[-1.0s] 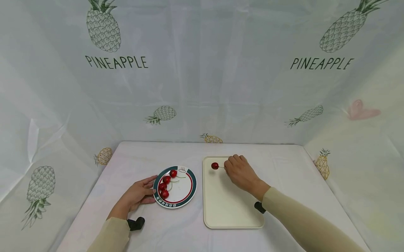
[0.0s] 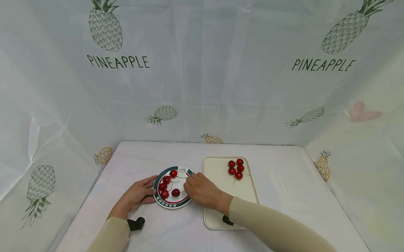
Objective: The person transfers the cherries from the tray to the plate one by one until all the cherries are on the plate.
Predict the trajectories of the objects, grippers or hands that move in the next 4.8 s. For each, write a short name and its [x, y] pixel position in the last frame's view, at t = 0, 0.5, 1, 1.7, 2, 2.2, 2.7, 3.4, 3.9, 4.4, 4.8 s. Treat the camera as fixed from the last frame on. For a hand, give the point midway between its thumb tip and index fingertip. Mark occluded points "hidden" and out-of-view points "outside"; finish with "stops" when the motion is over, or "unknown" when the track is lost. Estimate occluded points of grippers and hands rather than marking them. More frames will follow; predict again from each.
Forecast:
red cherry: [241, 168] [241, 168] [241, 168] [241, 168] [241, 168] [241, 168] [241, 168] [241, 168] [239, 169] [236, 167] [229, 167]
right hand: [189, 192] [185, 195] [183, 196] [185, 195] [195, 187] [206, 183] [243, 174] [254, 178] [253, 175] [250, 171] [243, 171]

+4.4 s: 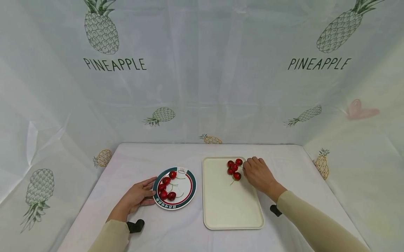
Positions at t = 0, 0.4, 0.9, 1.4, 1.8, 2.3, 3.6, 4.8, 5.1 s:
red cherry: [234, 167] [227, 167] [215, 169] [199, 173] [185, 180] [172, 187] stops
right hand: [249, 171] [242, 171] [228, 171] [210, 175] [196, 182] [183, 187] [180, 189] [204, 178] [216, 180]

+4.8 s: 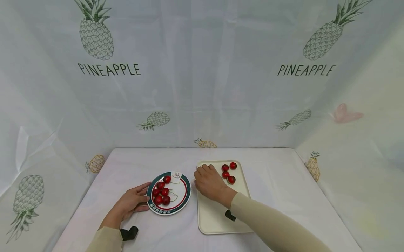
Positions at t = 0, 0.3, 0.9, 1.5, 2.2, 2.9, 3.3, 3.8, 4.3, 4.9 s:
red cherry: [232, 180] [232, 180] [232, 180] [232, 180] [232, 181] [230, 179] [221, 175] [204, 173] [185, 176] [175, 180]
right hand: [198, 182] [211, 183] [229, 192] [243, 193] [245, 191] [245, 181] [237, 177] [219, 175] [198, 178] [186, 183]

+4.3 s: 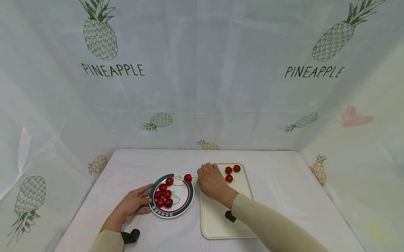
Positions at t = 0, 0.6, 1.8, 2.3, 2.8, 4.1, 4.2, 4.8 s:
red cherry: [188, 178] [177, 182] [172, 187] stops
right hand: [202, 180] [189, 185] [184, 189] [184, 189] [193, 184] [234, 188] stops

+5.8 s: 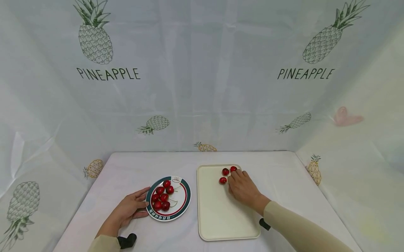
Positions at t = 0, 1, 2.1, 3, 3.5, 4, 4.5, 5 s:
red cherry: [223, 181] [204, 175] [176, 181] stops
right hand: [233, 186] [215, 180] [184, 184] [183, 186] [190, 183] [206, 180] [228, 180] [235, 182]

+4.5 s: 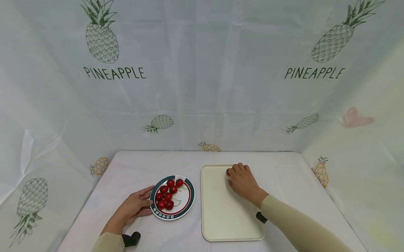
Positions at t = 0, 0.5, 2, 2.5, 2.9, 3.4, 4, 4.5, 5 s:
red cherry: [228, 172] [228, 172] [221, 176] [212, 178] [200, 181] [186, 188] [173, 206] [172, 210] [175, 209]
right hand: [232, 180] [240, 183] [237, 179] [228, 182] [216, 184] [201, 191] [189, 205] stops

